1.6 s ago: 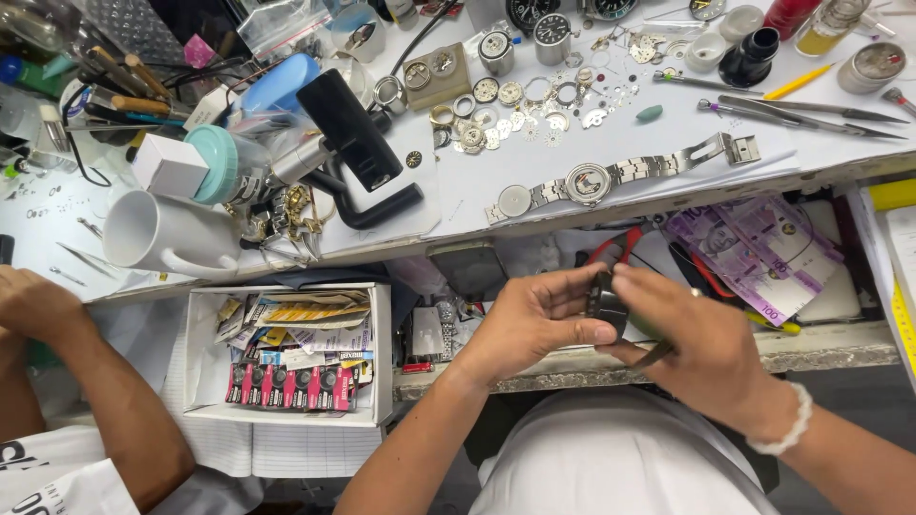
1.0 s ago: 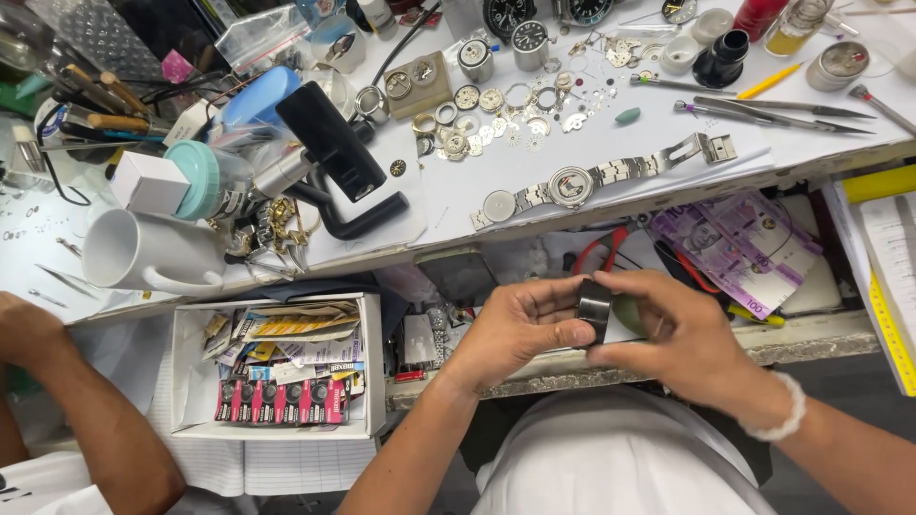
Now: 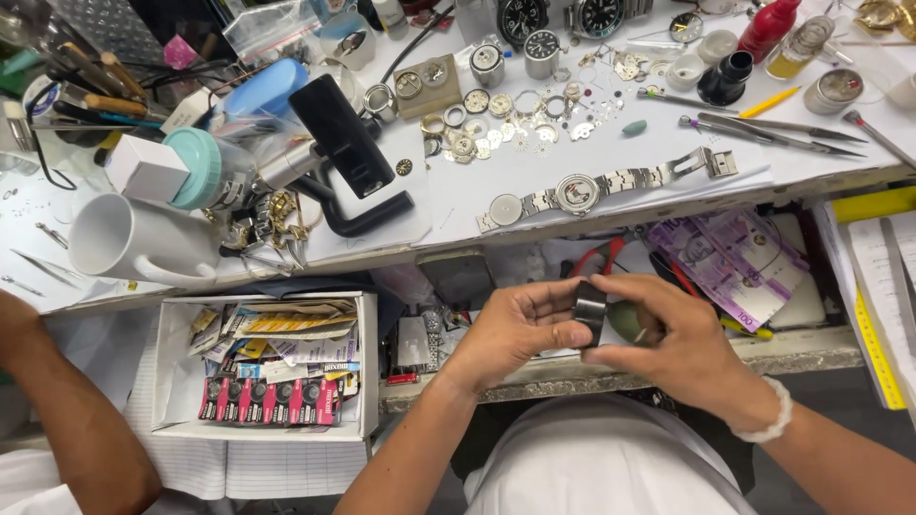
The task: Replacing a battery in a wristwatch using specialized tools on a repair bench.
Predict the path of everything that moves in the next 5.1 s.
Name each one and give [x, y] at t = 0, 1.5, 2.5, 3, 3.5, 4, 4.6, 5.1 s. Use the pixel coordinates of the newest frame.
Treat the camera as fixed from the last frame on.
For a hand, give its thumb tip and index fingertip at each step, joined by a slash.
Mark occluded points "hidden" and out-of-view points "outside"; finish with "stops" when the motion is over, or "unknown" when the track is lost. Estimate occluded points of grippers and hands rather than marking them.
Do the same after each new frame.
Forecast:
round black container with blue foam: [593, 313] [574, 326] [612, 297] [589, 297] [568, 295] [566, 302] [566, 304] [555, 305]
round black lid with white lettering: [581, 310] [560, 322] [530, 295] [543, 309] [543, 310] [543, 316] [547, 323] [544, 313]
steel tweezers: hidden [616, 387] hidden hidden [745, 306] [668, 289] [639, 305] [709, 276]
left hand: [583, 337]/[589, 284] [549, 286]/[585, 253] [528, 302]/[546, 260] [601, 339]/[544, 267] [575, 327]/[537, 259] [569, 335]/[537, 255] [571, 333]/[531, 249] [562, 332]/[553, 274]
right hand: [591, 355]/[597, 279] [580, 356]/[581, 312] [592, 337]/[627, 261] [593, 336]/[613, 270] [718, 284]/[677, 264] [642, 297]/[632, 269] [609, 303]/[609, 293] [686, 275]/[680, 276]

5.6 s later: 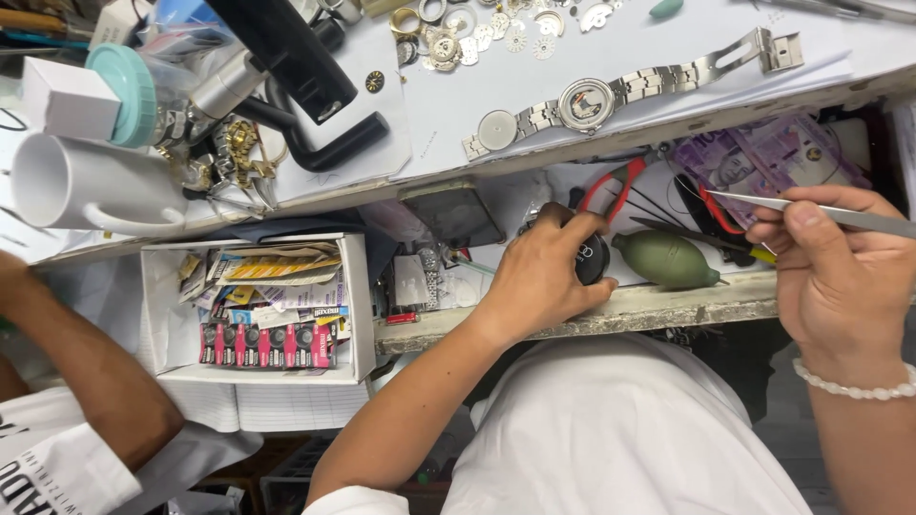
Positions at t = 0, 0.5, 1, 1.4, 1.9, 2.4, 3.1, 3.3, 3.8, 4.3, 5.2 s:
round black container with blue foam: [593, 256] [577, 258] [568, 207] [545, 197] stops
round black lid with white lettering: [587, 257] [575, 260] [567, 206] [543, 194] stops
steel tweezers: [813, 212] [796, 209] [820, 209] [817, 209] [823, 214] [778, 246] [732, 239] [732, 240] [769, 244] [691, 236] [694, 240]
round steel watch case back: [497, 130] [497, 130] [497, 130] [497, 130] [499, 136] [597, 209] [595, 223] [594, 223] [590, 214] [620, 211] [632, 230]
left hand: [610, 283]/[602, 232] [587, 283]/[569, 238] [578, 229]/[560, 185] [627, 249]/[583, 211] [529, 161]/[502, 108] [584, 231]/[569, 170] [575, 233]/[563, 174] [575, 229]/[565, 174] [570, 219]/[562, 166] [607, 222]/[610, 172] [621, 232]/[623, 220]
right hand: [796, 204]/[796, 200] [788, 202]/[788, 197] [793, 202]/[789, 197] [794, 203]/[791, 198] [793, 208]/[791, 204] [748, 240]/[744, 235] [694, 231]/[695, 224] [694, 232]/[694, 227] [750, 233]/[741, 230] [628, 230]/[631, 232] [635, 242]/[644, 241]

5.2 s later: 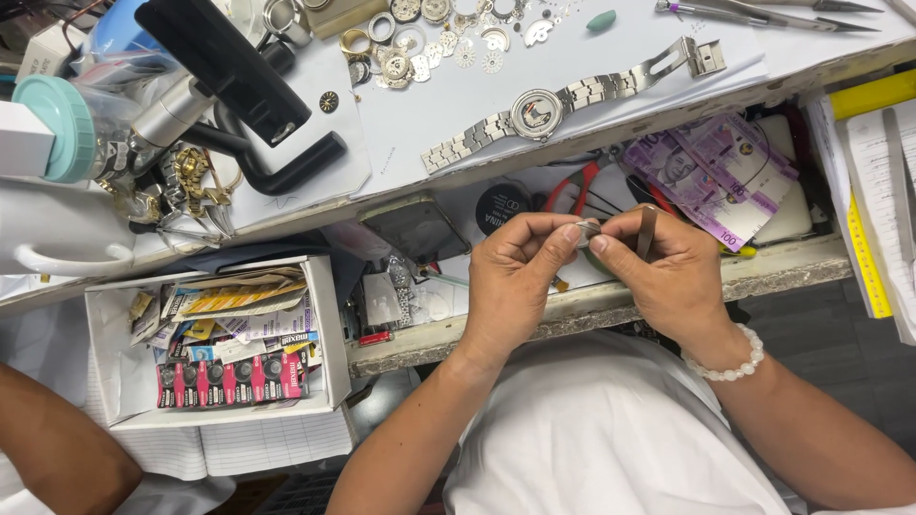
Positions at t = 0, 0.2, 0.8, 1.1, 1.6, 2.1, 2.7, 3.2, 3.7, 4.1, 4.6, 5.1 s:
steel tweezers: [646, 233] [630, 254] [643, 231] [670, 206] [644, 209] [594, 234] outside outside hidden hidden hidden hidden
round steel watch case back: [588, 229] [592, 243] [586, 259] [604, 233] [594, 243] [544, 256] [488, 268] [509, 271] [516, 241] [535, 255] [534, 258] [416, 257]
left hand: [578, 231]/[578, 220] [587, 248]/[582, 237] [573, 250]/[585, 234] [578, 256]/[577, 209] [576, 279]/[573, 231] [535, 268]/[546, 234] [479, 267]/[492, 239] [511, 280]/[514, 243] [480, 242]/[516, 214] [506, 265]/[535, 216] [503, 265]/[536, 230] [405, 278]/[404, 237]
right hand: [593, 240]/[600, 238] [590, 245]/[588, 251] [597, 250]/[599, 250] [621, 228]/[627, 234] [616, 229]/[609, 231] [575, 254]/[563, 255] outside outside [731, 178]/[728, 127] [543, 354]/[585, 269] [580, 377]/[634, 271] [589, 256]/[593, 210]

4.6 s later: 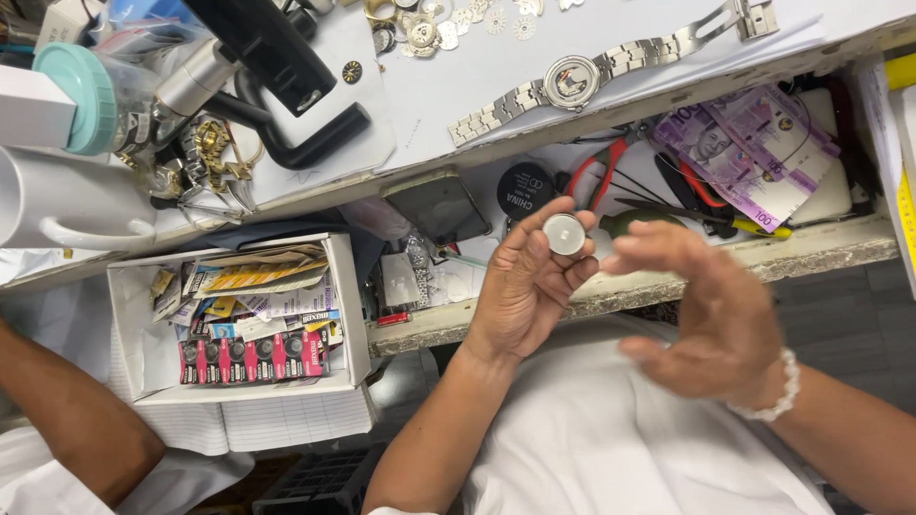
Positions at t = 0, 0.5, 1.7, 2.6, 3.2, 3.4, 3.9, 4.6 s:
round steel watch case back: [564, 235] [441, 234] [472, 239] [572, 217] [582, 225] [582, 223] [581, 226] [576, 227]
small white tissue wad: hidden hidden [555, 194] [630, 218] [588, 229] [587, 233] [583, 239] [577, 237]
left hand: [537, 239]/[569, 204] [432, 253]/[430, 213] [463, 249]/[464, 209] [573, 238]/[569, 192] [587, 249]/[580, 206] [582, 243]/[576, 202] [579, 245]/[573, 207] [570, 243]/[565, 209]
right hand: [620, 353]/[689, 239] [621, 233]/[625, 187] [570, 195]/[557, 180] [641, 230]/[622, 190] [610, 228]/[608, 216] [610, 227]/[605, 229] [595, 245]/[591, 246] [586, 240]/[585, 239]

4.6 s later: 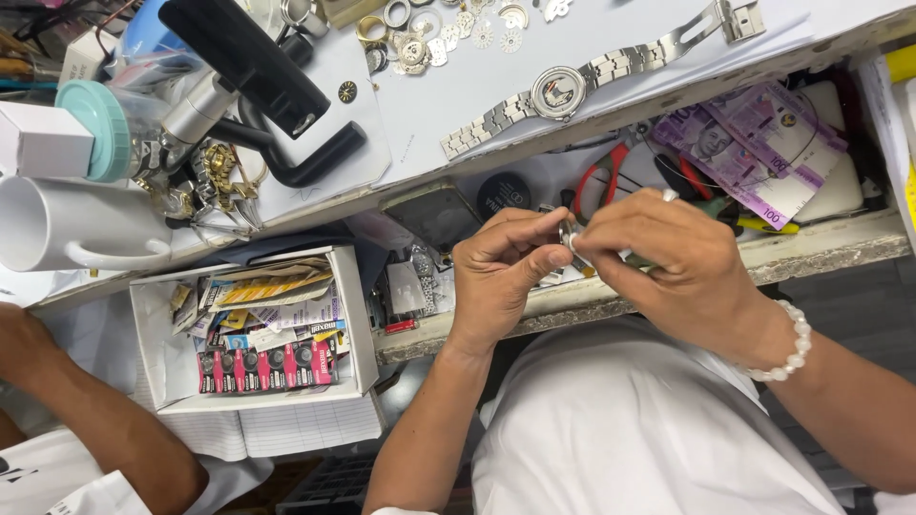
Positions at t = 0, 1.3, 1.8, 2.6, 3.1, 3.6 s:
round steel watch case back: [570, 236] [518, 225] [547, 95] [605, 179] [574, 131] [548, 91]
small white tissue wad: [577, 243] [614, 227] [615, 258] stops
left hand: [565, 252]/[558, 218] [516, 240]/[516, 202] [563, 120]/[536, 22] [635, 180]/[582, 131] [622, 178]/[569, 142] [545, 134]/[490, 50]
right hand: [579, 249]/[577, 248] [631, 245]/[609, 230] [647, 227]/[638, 209] [622, 238]/[642, 172] [593, 181]/[603, 134] [577, 118]/[550, 63]

